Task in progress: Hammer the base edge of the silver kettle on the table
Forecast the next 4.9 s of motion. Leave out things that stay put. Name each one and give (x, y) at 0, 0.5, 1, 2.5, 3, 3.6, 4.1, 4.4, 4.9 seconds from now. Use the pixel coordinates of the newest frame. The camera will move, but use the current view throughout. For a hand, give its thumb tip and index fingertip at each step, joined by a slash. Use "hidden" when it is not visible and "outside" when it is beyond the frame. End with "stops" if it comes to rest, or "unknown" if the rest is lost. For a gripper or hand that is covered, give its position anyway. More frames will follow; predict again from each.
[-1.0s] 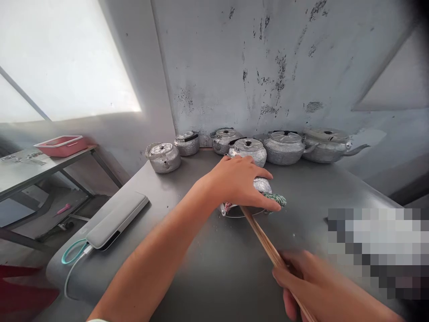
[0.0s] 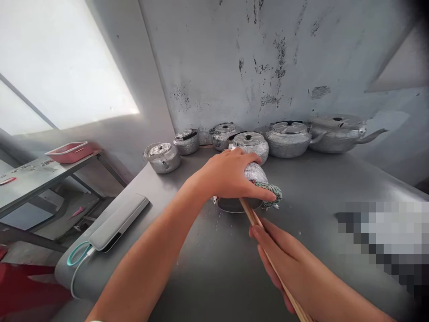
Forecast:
long wooden stick: (271, 256) (268, 255) (275, 257) (272, 256) (267, 258) (261, 256) (255, 256) stops
left hand: (280, 199)/(263, 167) (278, 196)/(262, 162) (275, 193)/(258, 159) (274, 189)/(256, 158) (275, 191)/(255, 158) (272, 197)/(256, 160) (263, 200)/(253, 161) (259, 207)/(252, 165) (279, 208)/(257, 171)
right hand: (252, 227)/(252, 246) (253, 225)/(248, 238) (251, 213)/(248, 232) (245, 207)/(243, 227) (243, 213)/(241, 233) (245, 219)/(239, 237) (243, 227)/(238, 249) (243, 234)/(245, 264) (237, 245)/(253, 276)

